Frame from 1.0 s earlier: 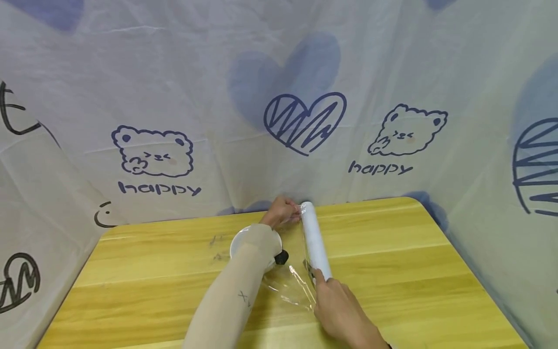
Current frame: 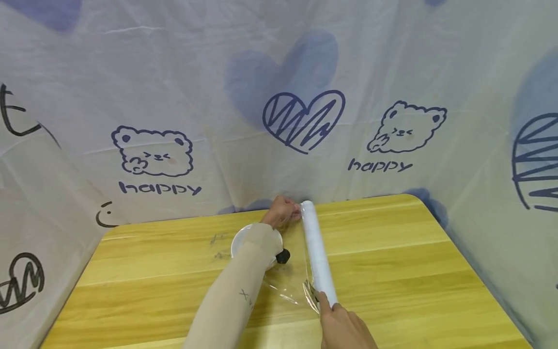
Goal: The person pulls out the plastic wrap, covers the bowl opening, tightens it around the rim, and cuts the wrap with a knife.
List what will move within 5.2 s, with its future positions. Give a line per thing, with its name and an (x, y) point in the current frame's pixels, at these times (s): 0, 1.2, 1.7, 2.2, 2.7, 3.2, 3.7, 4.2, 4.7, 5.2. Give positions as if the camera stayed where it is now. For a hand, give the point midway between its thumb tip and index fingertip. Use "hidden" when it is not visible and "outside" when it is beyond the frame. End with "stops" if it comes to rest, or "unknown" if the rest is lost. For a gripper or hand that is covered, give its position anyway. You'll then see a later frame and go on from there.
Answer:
utility knife: (316, 299) (317, 306) (325, 318) (330, 331) (350, 294) (370, 259) (375, 248) (378, 241) stops
left hand: (297, 207) (303, 209) (304, 207) (303, 208) (300, 205) (294, 205) (270, 212) (247, 230) (248, 245) unknown
right hand: (319, 305) (322, 312) (318, 323) (321, 337) unknown

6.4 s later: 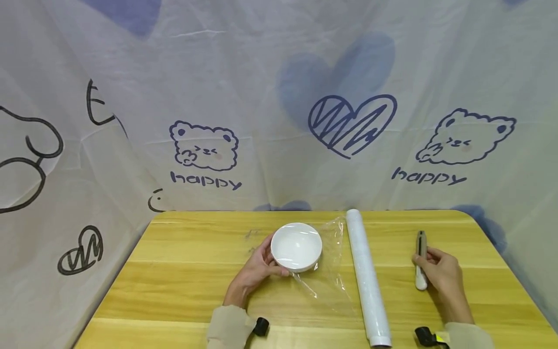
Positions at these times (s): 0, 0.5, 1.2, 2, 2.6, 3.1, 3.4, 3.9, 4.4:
right hand: (409, 247) (415, 242) (341, 260) (321, 294) (322, 299) (323, 298) (320, 290) (318, 284) (314, 279)

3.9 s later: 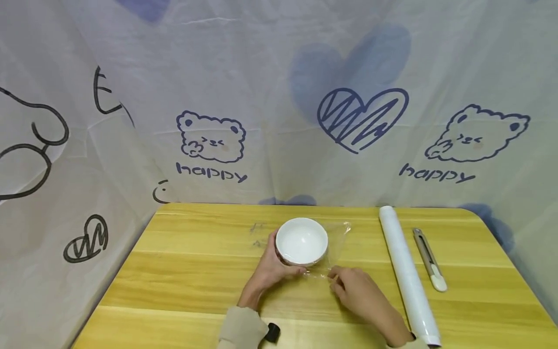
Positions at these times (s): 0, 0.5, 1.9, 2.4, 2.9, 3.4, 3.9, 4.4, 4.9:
right hand: (324, 279) (318, 274) (344, 241) (345, 242) (332, 244) (335, 243) (337, 244) (338, 244) (331, 257)

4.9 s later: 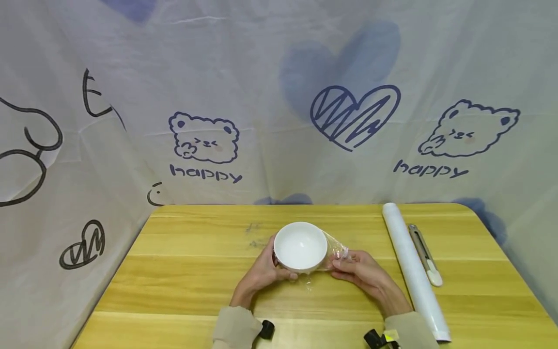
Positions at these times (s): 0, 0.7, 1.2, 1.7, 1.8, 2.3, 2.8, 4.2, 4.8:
right hand: (327, 255) (334, 254) (332, 255) (331, 251) (339, 248) (326, 245) (329, 239) (330, 248) (323, 248)

